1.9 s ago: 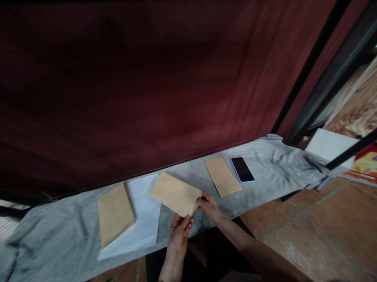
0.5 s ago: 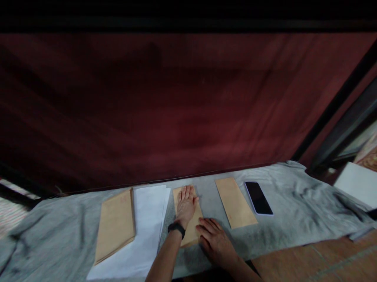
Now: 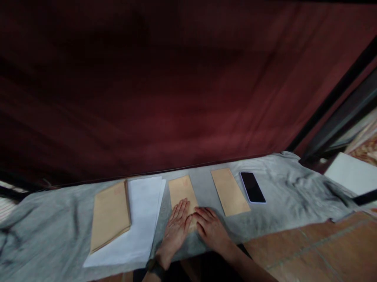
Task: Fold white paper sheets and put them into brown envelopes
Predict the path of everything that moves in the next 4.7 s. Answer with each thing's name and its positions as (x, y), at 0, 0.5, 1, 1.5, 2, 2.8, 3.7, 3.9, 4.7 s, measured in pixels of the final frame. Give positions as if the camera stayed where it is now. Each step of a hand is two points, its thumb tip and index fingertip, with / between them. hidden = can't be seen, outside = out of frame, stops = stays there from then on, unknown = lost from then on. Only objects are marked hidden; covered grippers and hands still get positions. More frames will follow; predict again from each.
brown envelope: (184, 201) (183, 200) (184, 201) (184, 200) (184, 201) (184, 201) (189, 189) (191, 194) (188, 202)
left hand: (189, 218)/(190, 203) (186, 235)/(187, 222) (182, 229)/(186, 223) (194, 245)/(194, 227) (187, 246)/(185, 229) (183, 240)/(181, 226) (187, 213)/(181, 205) (193, 218)/(186, 208) (183, 221)/(181, 211)
right hand: (197, 225)/(191, 217) (198, 230)/(192, 220) (190, 246)/(184, 231) (199, 240)/(191, 226) (198, 240)/(193, 225) (200, 241)/(193, 225) (198, 208)/(196, 213) unknown

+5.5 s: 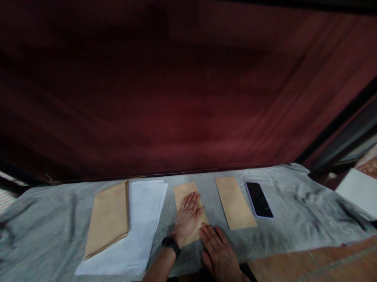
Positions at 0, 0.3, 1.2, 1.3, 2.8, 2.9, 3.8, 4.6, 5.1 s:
brown envelope: (190, 211) (190, 206) (191, 210) (191, 210) (190, 211) (190, 210) (191, 208) (224, 199) (196, 213)
left hand: (200, 210)/(200, 197) (202, 242)/(203, 222) (199, 259)/(205, 238) (199, 259)/(204, 238) (191, 273)/(191, 244) (195, 271)/(194, 242) (190, 250)/(194, 235) (186, 248)/(187, 234) (197, 235)/(195, 217)
right hand: (206, 249)/(198, 232) (206, 250)/(199, 233) (187, 199)/(185, 188) (188, 206)/(186, 194) (208, 254)/(205, 234) (201, 258)/(196, 239) (206, 225)/(205, 220) (234, 223)/(234, 225) (205, 239)/(206, 239)

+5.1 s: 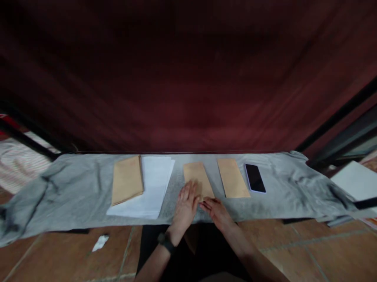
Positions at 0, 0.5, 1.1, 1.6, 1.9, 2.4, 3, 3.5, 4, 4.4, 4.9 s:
brown envelope: (198, 182) (195, 179) (196, 184) (195, 183) (195, 181) (195, 180) (188, 176) (189, 183) stops
left hand: (198, 198)/(197, 185) (202, 199)/(203, 189) (202, 176)/(202, 166) (203, 186)/(204, 175) (202, 204)/(205, 191) (195, 204)/(201, 194) (187, 189)/(188, 191) (195, 204)/(199, 209) (193, 177)/(193, 168) (195, 187)/(196, 176) (189, 215)/(187, 200)
right hand: (204, 200)/(205, 201) (209, 212)/(205, 200) (209, 214)/(201, 200) (207, 213)/(201, 200) (209, 212)/(202, 200) (209, 195)/(207, 189) (202, 195)/(197, 185) (199, 217)/(194, 203) stops

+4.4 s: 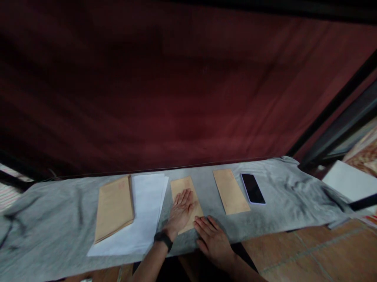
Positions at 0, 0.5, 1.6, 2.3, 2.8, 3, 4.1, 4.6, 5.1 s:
brown envelope: (186, 203) (186, 201) (225, 183) (229, 189) stops
white paper sheet: (137, 214) (137, 214) (137, 214) (137, 214) (137, 211) (136, 213) (156, 216) (193, 208) (192, 204)
left hand: (193, 205)/(193, 192) (188, 240)/(185, 222) (193, 222)/(192, 216) (192, 229)/(193, 223) (157, 230)/(142, 223) (154, 235)/(142, 229) (171, 230)/(174, 219) (203, 237)/(198, 222) (180, 234)/(178, 222)
right hand: (199, 240)/(192, 225) (200, 238)/(193, 224) (232, 202)/(235, 210) (238, 210)/(235, 213) (216, 224)/(211, 215) (210, 229)/(204, 217) (207, 222)/(203, 213) (211, 210)/(208, 204) (210, 209)/(208, 200)

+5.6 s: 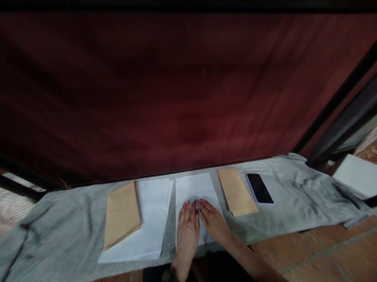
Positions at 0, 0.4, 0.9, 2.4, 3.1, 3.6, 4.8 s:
white paper sheet: (197, 208) (197, 206) (197, 207) (197, 206) (197, 207) (195, 212) (199, 221)
left hand: (194, 218)/(194, 205) (192, 210)/(185, 200) (191, 190)/(188, 180) (190, 232)/(183, 216) (188, 248)/(194, 229) (182, 258)/(195, 237) (173, 257)/(186, 243)
right hand: (203, 214)/(197, 203) (204, 205)/(203, 194) (198, 189)/(196, 181) (213, 230)/(211, 213) (216, 242)/(212, 220) (221, 242)/(212, 227) (235, 239)/(219, 236)

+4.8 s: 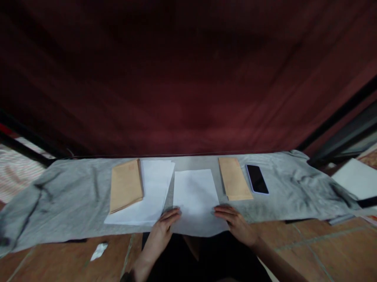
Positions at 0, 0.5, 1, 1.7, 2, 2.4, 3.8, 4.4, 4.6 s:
white paper sheet: (197, 200) (195, 190) (194, 186) stops
left hand: (170, 226)/(183, 217) (178, 199)/(178, 200) (176, 189)/(175, 192) (177, 188)/(174, 190) (177, 188)/(175, 190) (178, 188)/(175, 189) (188, 188)/(187, 178) (190, 185)/(185, 177) (198, 186)/(196, 176)
right hand: (228, 219)/(213, 215) (218, 196)/(216, 200) (214, 184)/(213, 185) (211, 184)/(213, 177) (210, 184)/(209, 176) (195, 188)/(196, 178) (190, 183)/(189, 176) (203, 186)/(207, 176) (204, 186)/(206, 176)

